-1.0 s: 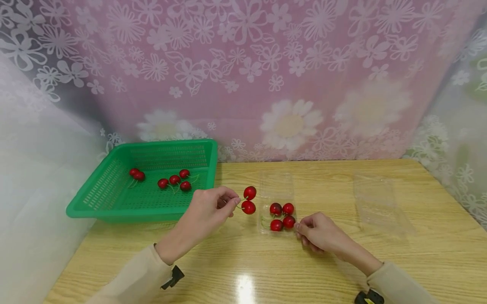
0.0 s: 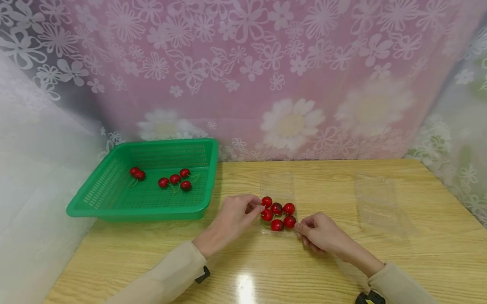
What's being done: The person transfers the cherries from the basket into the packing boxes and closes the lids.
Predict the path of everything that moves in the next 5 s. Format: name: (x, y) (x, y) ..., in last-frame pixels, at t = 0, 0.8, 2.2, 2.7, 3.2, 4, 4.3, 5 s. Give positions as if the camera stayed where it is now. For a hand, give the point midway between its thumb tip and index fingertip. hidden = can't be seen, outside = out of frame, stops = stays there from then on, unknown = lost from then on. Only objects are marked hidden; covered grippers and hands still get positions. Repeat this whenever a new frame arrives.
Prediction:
left hand: (268, 206) (286, 209) (275, 205) (271, 198) (265, 231) (265, 238) stops
right hand: (301, 231) (302, 231) (301, 231) (301, 231) (300, 231) (301, 176) (300, 171) (299, 167)

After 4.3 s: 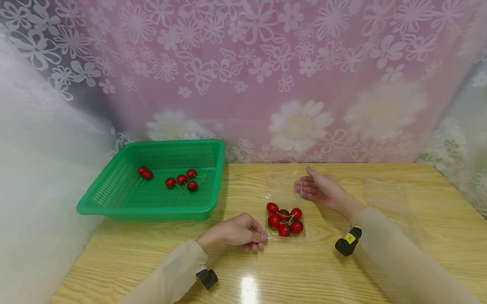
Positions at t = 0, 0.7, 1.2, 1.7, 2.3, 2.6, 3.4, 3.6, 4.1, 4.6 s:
left hand: (270, 240) (272, 242) (272, 241) (273, 239) (275, 236) (275, 236) (273, 225) (271, 222) (274, 230) (273, 233)
right hand: (307, 173) (307, 169) (308, 170) (309, 172) (308, 179) (308, 184) (305, 199) (305, 202) (305, 207) (316, 228)

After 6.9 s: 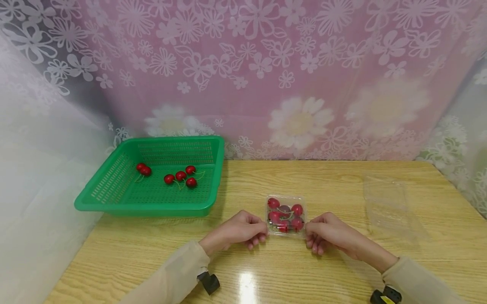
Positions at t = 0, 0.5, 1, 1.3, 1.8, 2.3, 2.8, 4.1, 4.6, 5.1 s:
pair of red cherries: (274, 210) (274, 210) (274, 210) (274, 210) (274, 210) (274, 210) (280, 195) (299, 166) stops
clear plastic clamshell box: (285, 215) (285, 216) (285, 216) (286, 216) (285, 216) (286, 215) (289, 202) (309, 171) stops
left hand: (271, 235) (272, 235) (272, 235) (272, 235) (272, 235) (270, 227) (267, 241) (233, 199) (189, 181) (190, 187)
right hand: (309, 236) (309, 235) (309, 235) (309, 236) (308, 235) (309, 221) (299, 210) (383, 195) unknown

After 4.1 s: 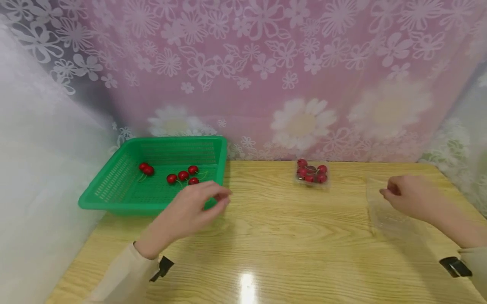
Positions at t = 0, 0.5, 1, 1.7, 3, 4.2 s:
clear plastic clamshell box: (390, 210) (390, 210) (389, 211) (347, 236) (294, 220) (278, 215)
pair of red cherries: (177, 178) (177, 178) (177, 178) (179, 177) (181, 186) (177, 193)
left hand: (236, 199) (192, 181) (192, 187) (193, 190) (182, 198) (181, 183)

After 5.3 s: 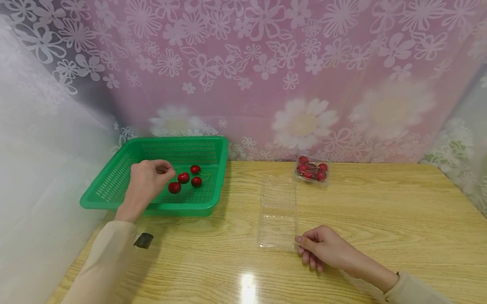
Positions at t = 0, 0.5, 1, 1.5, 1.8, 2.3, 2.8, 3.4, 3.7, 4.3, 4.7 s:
pair of red cherries: (179, 182) (188, 177) (200, 174) (215, 183) (224, 188) (236, 195) (254, 211) (267, 222) (274, 230) (280, 233) (281, 233)
left hand: (179, 171) (184, 167) (191, 165) (206, 172) (216, 178) (228, 185) (247, 200) (262, 211) (270, 218) (274, 219) (272, 221)

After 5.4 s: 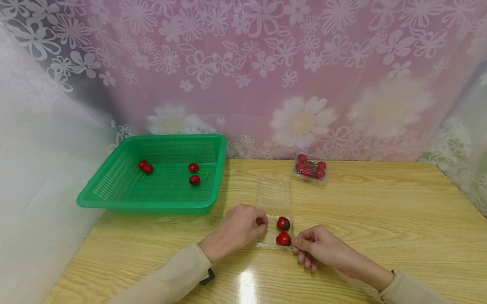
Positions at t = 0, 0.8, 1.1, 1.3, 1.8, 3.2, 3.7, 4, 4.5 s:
pair of red cherries: (194, 174) (194, 174) (194, 174) (195, 174) (195, 174) (194, 189) (195, 194) stops
left hand: (271, 226) (251, 204) (229, 180) (216, 173) (208, 178) (193, 184) (196, 189) stops

